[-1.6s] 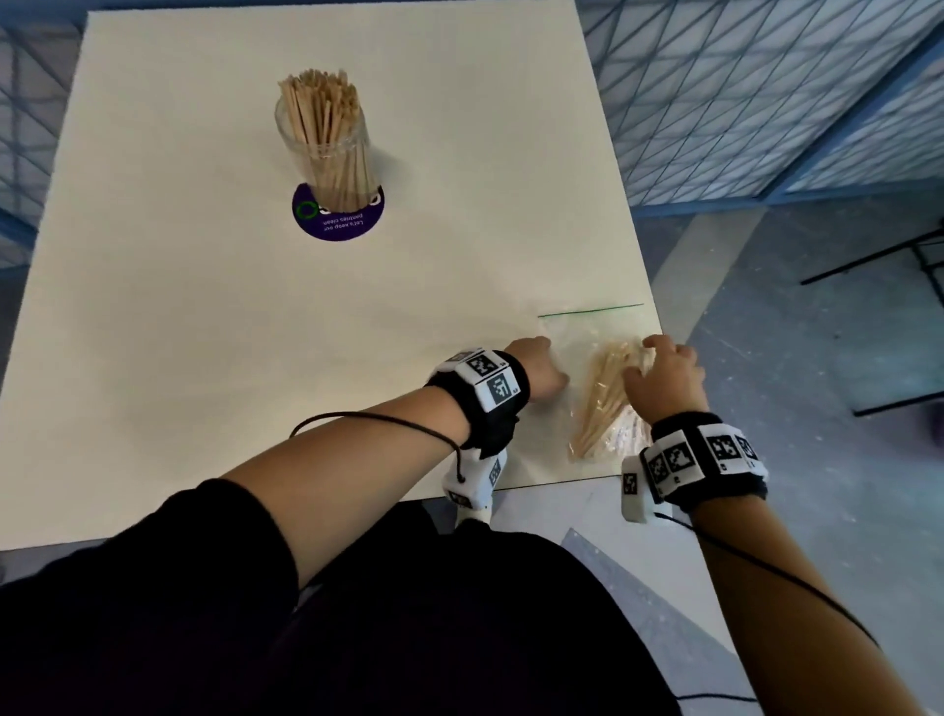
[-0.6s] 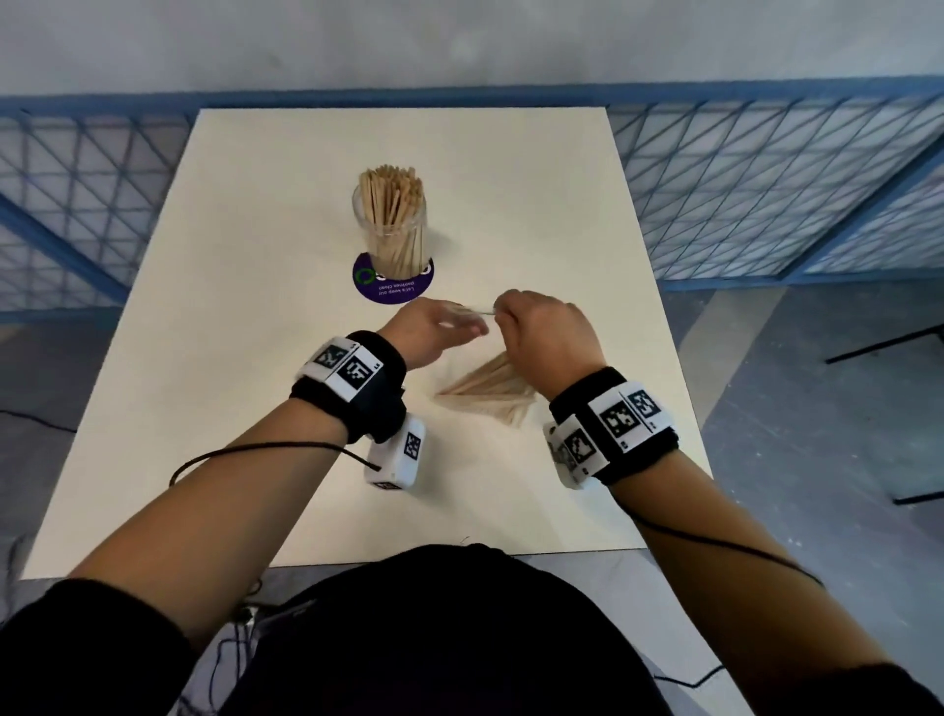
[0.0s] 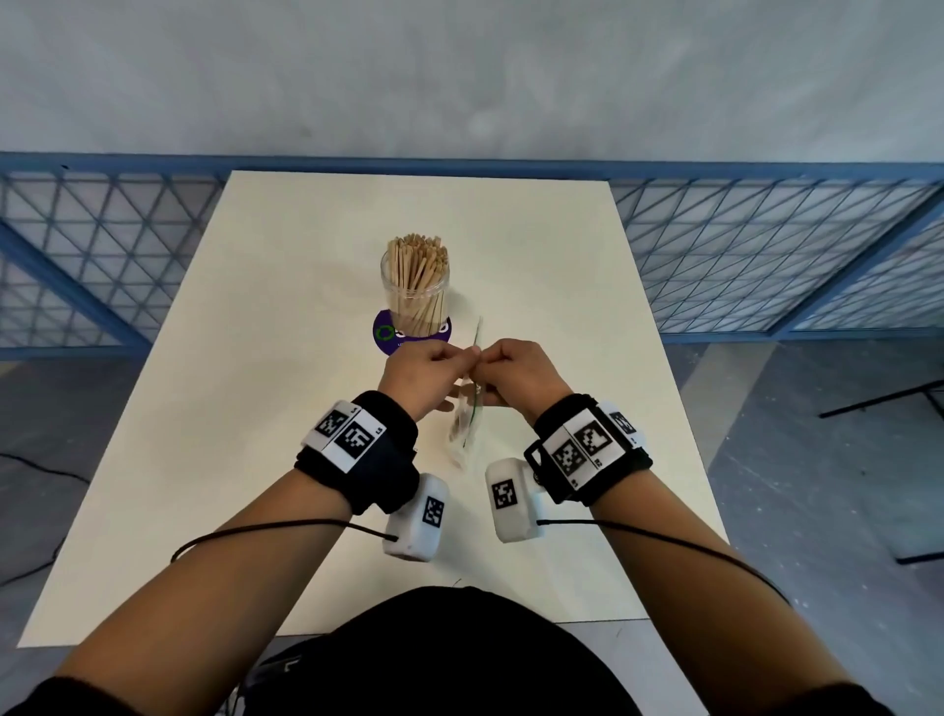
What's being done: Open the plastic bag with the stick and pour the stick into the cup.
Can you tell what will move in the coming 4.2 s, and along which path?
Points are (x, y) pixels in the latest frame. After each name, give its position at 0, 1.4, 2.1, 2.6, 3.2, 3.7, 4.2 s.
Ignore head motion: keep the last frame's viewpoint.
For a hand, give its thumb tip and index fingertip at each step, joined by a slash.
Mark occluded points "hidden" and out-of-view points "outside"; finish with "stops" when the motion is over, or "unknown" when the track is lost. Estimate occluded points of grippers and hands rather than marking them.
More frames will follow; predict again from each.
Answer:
clear zip plastic bag: (468, 402) (478, 376) (460, 370) (485, 377) (512, 388) (481, 389) (477, 406)
left hand: (477, 346)/(477, 360) (483, 357)/(470, 380) (466, 364)/(472, 381) (470, 371)/(485, 337) (512, 361)/(525, 361) (464, 377)/(458, 387) (446, 391)/(444, 381)
right hand: (474, 375)/(479, 369) (480, 383)/(470, 394) (486, 375)/(486, 388) (503, 356)/(507, 374) (488, 412)/(493, 409) (489, 415)/(488, 390) (475, 405)/(497, 402)

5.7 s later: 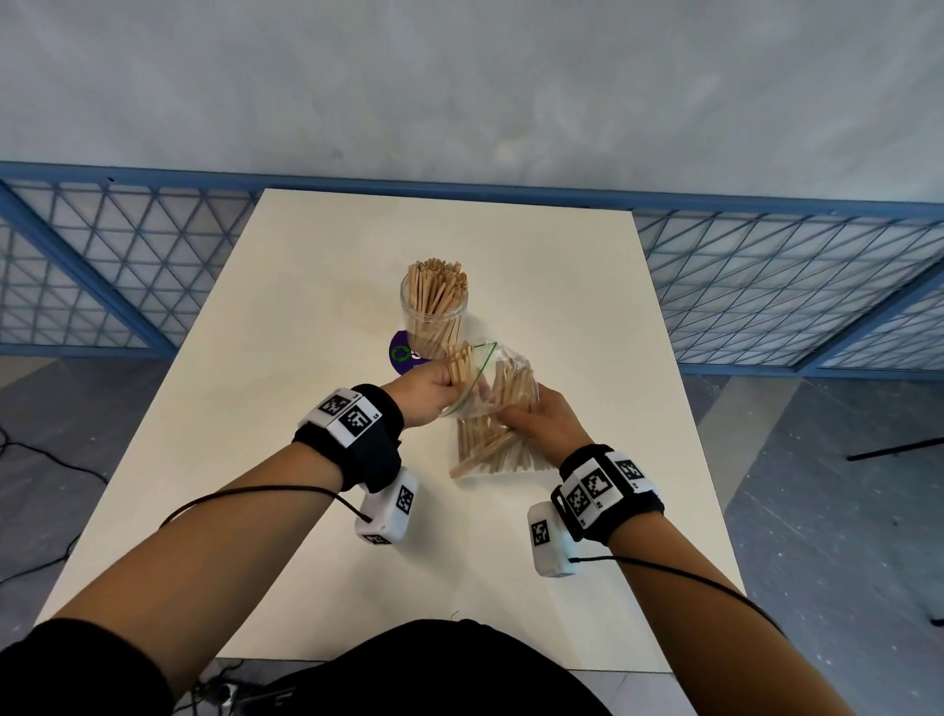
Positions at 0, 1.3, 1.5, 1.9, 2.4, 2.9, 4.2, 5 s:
clear zip plastic bag: (496, 410) (497, 407) (502, 406) (495, 403) (488, 385) (488, 361) (491, 399) (474, 403)
bundle of wooden sticks: (465, 381) (466, 383) (462, 371) (438, 335) (375, 240) (434, 279) hidden hidden
bundle of wooden sticks: (510, 422) (506, 417) (512, 414) (518, 417) (509, 396) (511, 376) (497, 409) (471, 415)
left hand: (472, 388)/(489, 394) (485, 384)/(483, 380) (477, 368)/(488, 373) (443, 312)/(451, 322) (383, 225)/(392, 230) (444, 280)/(442, 270) (486, 378)/(491, 360) (457, 371)/(465, 376)
right hand: (498, 415)/(496, 404) (484, 392)/(491, 404) (492, 393)/(497, 400) (502, 391)/(512, 394) (496, 377)/(504, 379) (498, 357)/(506, 361) (503, 412)/(483, 383) (499, 396)/(503, 391)

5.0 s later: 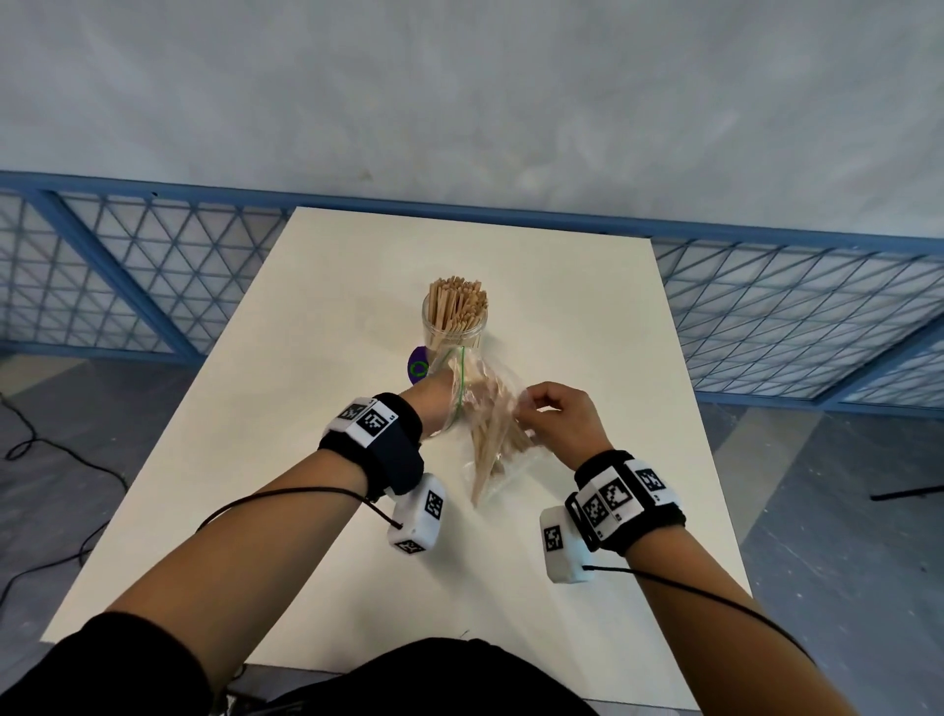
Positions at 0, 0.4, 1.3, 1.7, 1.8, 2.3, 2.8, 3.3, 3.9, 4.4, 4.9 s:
clear zip plastic bag: (491, 419) (495, 434) (488, 445) (506, 438) (509, 441) (513, 443) (524, 428) (519, 411) (513, 403) (517, 409) (522, 409)
bundle of wooden sticks: (488, 431) (494, 435) (471, 411) (487, 420) (489, 422) (489, 413) (456, 336) (409, 238) (461, 296) hidden hidden
left hand: (476, 387)/(484, 393) (467, 413)/(469, 400) (473, 385)/(487, 392) (506, 433)/(512, 419) (490, 443)/(509, 425) (499, 411)/(504, 411) (452, 314)/(457, 311) (409, 225)/(410, 221) (470, 304)/(475, 290) (480, 292)/(478, 307) (481, 324)/(470, 294)
right hand: (516, 414)/(521, 409) (520, 421)/(524, 414) (519, 439)/(515, 422) (510, 413)/(518, 408) (512, 413)/(521, 411) (520, 411)/(525, 409) (541, 403)/(544, 398) (536, 388)/(538, 384) (528, 383)/(529, 380) (532, 388)/(532, 384) (540, 388)/(539, 384)

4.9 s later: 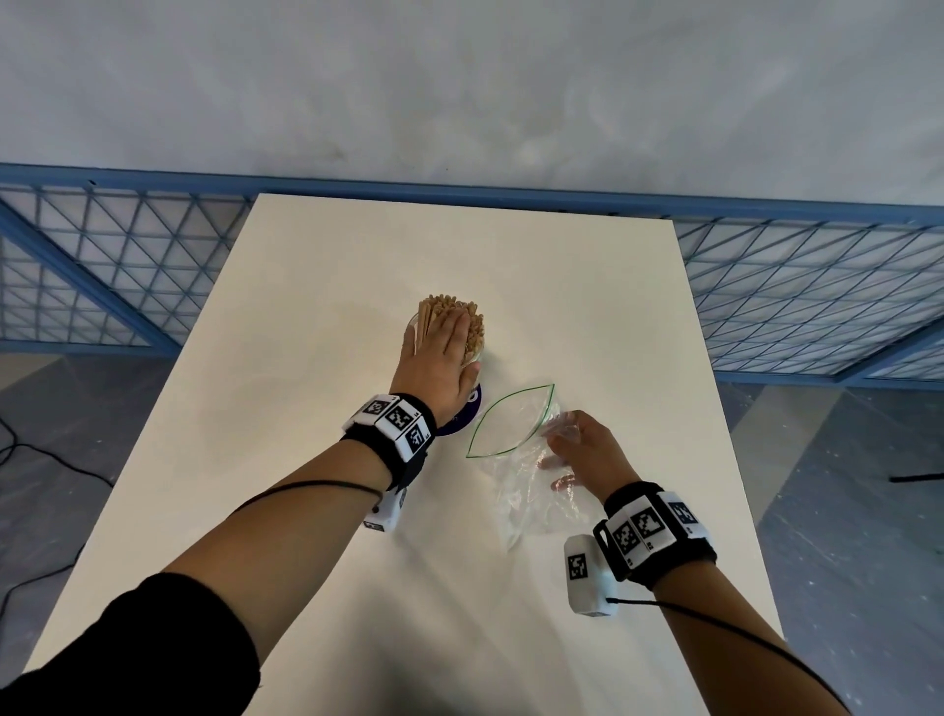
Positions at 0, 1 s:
clear zip plastic bag: (528, 461) (546, 422)
left hand: (476, 360)/(462, 318) (476, 402)/(477, 417)
right hand: (548, 435)/(548, 431) (616, 426)/(596, 438)

